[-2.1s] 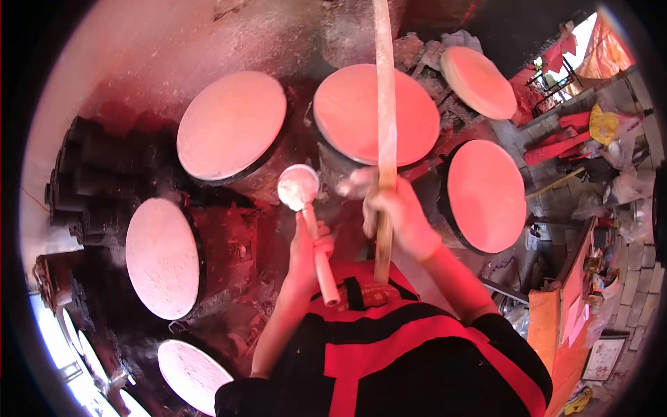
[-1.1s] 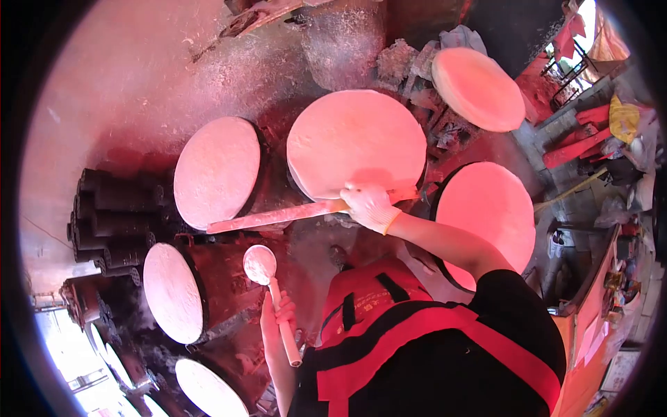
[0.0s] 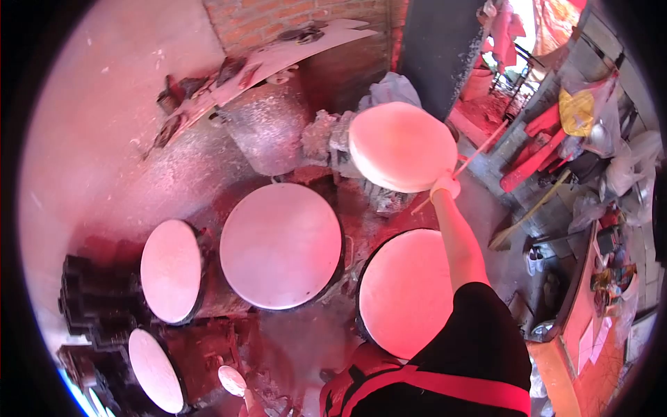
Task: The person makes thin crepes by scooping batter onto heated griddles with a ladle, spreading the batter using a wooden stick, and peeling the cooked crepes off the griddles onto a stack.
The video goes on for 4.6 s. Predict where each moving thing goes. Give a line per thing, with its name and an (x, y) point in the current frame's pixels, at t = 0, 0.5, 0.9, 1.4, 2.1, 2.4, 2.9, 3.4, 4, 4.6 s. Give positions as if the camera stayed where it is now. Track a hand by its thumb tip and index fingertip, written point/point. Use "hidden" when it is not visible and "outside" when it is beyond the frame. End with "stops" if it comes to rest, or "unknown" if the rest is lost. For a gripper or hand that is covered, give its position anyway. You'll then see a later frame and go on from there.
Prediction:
ladle with wooden handle: (242, 390) outside outside outside hidden hidden outside (294, 267) (249, 210) (210, 252)
long flat wooden stick: (462, 168) outside outside outside hidden hidden (272, 366) (348, 263) (311, 245) (265, 256)
left hand: (239, 383)/(245, 377) outside outside outside unknown
right hand: (448, 171)/(446, 175) outside outside outside unknown

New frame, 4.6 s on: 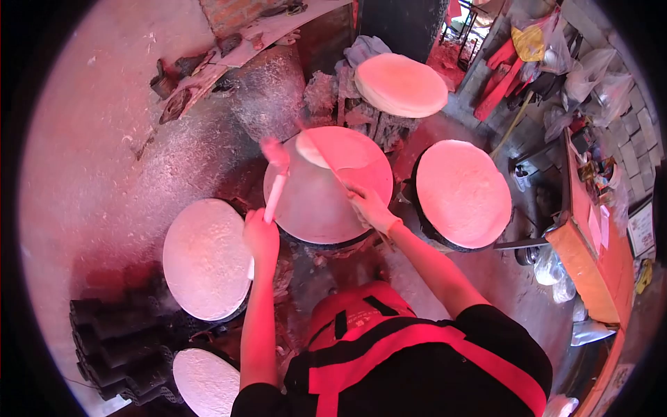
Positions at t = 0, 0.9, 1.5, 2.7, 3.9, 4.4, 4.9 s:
ladle with wooden handle: (276, 193) (294, 291) (331, 323) (312, 350) (312, 381) (338, 346) (367, 313)
long flat wooden stick: (339, 177) (350, 172) (343, 173) (388, 210) (347, 246) (373, 225) (391, 184)
left hand: (268, 218)/(268, 216) (311, 288)/(316, 290) (347, 314)/(349, 313) (332, 353)/(328, 344) (333, 384)/(330, 373) (359, 349)/(354, 340) (380, 315)/(385, 315)
right hand: (353, 194)/(348, 184) (366, 183)/(360, 176) (368, 175)/(356, 173) (404, 262)/(395, 258) (347, 256)/(347, 241) (379, 240)/(372, 232) (400, 200)/(389, 194)

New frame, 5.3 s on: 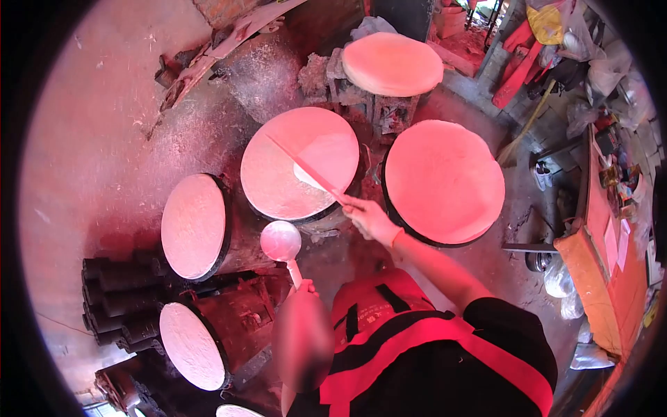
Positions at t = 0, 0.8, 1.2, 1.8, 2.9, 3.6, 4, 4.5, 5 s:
ladle with wooden handle: (294, 271) (307, 222) (282, 265) (322, 280) (336, 180) (359, 174) (495, 173) (477, 162) (458, 244)
long flat wooden stick: (323, 182) (320, 194) (335, 222) (448, 116) (412, 10) (375, 82) (514, 146) (514, 185) (499, 199)
thin round crepe: (444, 181) (444, 181) (444, 181) (442, 183) (332, 57) (394, 63) stops
left hand: (303, 281)/(308, 281) (308, 219)/(311, 223) (279, 266)/(288, 270) (317, 291)/(327, 289) (335, 187)/(343, 188) (366, 179)/(368, 181) (497, 181)/(490, 168) (480, 163)/(473, 159) (465, 246)/(464, 256)
right hand: (348, 203)/(343, 192) (356, 228)/(347, 221) (366, 259)/(367, 243) (485, 158)/(486, 157) (431, 22)/(429, 13) (412, 107)/(414, 95) (544, 190)/(537, 174) (519, 214)/(518, 200) (499, 213)/(498, 203)

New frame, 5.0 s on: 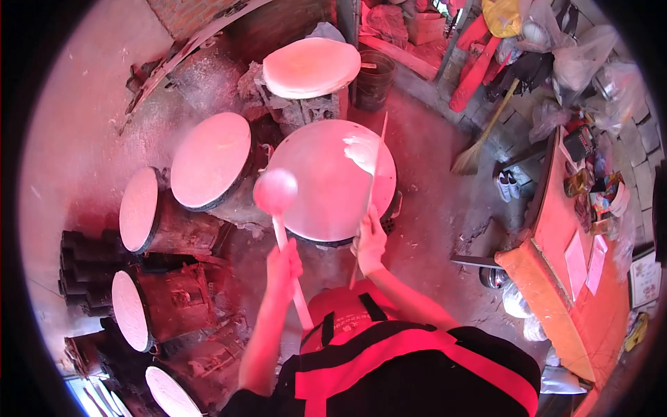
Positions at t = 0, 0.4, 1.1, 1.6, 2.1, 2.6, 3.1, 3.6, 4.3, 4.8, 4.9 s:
ladle with wooden handle: (281, 235) (258, 294) (278, 328) (316, 324) (315, 331) (301, 328) (255, 344) (248, 376) (267, 349) (299, 321) (306, 316)
long flat wooden stick: (371, 196) (351, 177) (364, 185) (348, 188) (351, 174) (387, 178) (335, 221) (294, 225) (345, 244) (375, 220) (350, 232)
left hand: (291, 239)/(289, 248) (273, 295)/(274, 301) (291, 331)/(290, 323) (337, 327)/(327, 318) (342, 335)/(331, 326) (320, 336)/(313, 325) (270, 350)/(271, 342) (261, 378)/(262, 370) (284, 356)/(285, 346) (312, 322)/(316, 324) (320, 317)/(323, 320)
right hand: (368, 212)/(372, 201) (354, 195)/(354, 185) (372, 199)/(368, 191) (377, 194)/(365, 189) (387, 177)/(373, 175) (401, 198)/(391, 191) (339, 271)/(331, 264) (290, 238)/(284, 234) (351, 265)/(350, 252) (388, 249)/(380, 240) (382, 252)/(373, 243)

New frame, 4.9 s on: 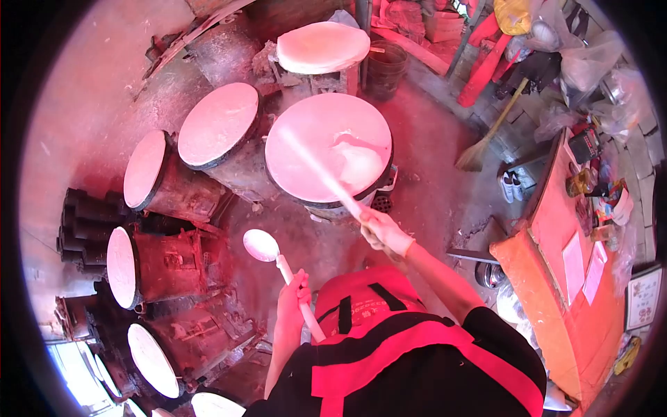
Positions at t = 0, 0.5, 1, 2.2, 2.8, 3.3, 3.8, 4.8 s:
ladle with wooden handle: (285, 269) (285, 256) (282, 252) (284, 209) (222, 341) outside outside outside
long flat wooden stick: (339, 191) (356, 170) (383, 178) (352, 194) (228, 242) (150, 355) (133, 377) hidden
thin round crepe: (153, 360) (153, 360) (153, 360) (153, 360) (153, 360) (153, 360) (162, 358) (134, 385)
left hand: (298, 272)/(302, 276) (294, 261)/(301, 264) (291, 260)/(294, 261) (287, 214)/(289, 217) (229, 336)/(231, 340) (208, 413)/(212, 414) outside/(202, 416) outside
right hand: (368, 213)/(360, 204) (374, 186)/(371, 178) (376, 198)/(379, 188) (372, 218)/(372, 201) (284, 266)/(275, 248) (158, 337)/(161, 330) (125, 354)/(125, 355) (113, 407)/(113, 406)

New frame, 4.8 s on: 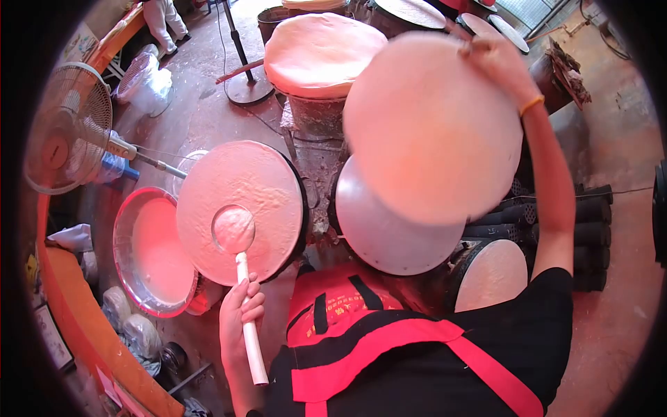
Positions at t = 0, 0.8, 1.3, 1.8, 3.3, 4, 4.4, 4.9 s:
ladle with wooden handle: (243, 271) (172, 280) (133, 294) (163, 269) (210, 314) (447, 234) (509, 199) (306, 292)
long flat wooden stick: hidden (285, 96) (182, 195) (154, 265) (370, 272) (462, 265) (454, 236) (432, 211)
thin round crepe: (432, 130) (326, 50) stops
left hand: (241, 280)/(251, 276) (171, 293)/(177, 286) (143, 303)/(136, 294) (164, 270)/(165, 271) (203, 315)/(217, 315) (451, 241)/(444, 233) (506, 206)/(496, 218) (328, 311)/(325, 309)
right hand: (467, 53)/(467, 53) (325, 83)/(320, 75) (204, 223)/(218, 228) (173, 278)/(163, 263) (382, 346)/(381, 327) (445, 302)/(456, 289) (451, 252)/(452, 239) (423, 216)/(433, 208)

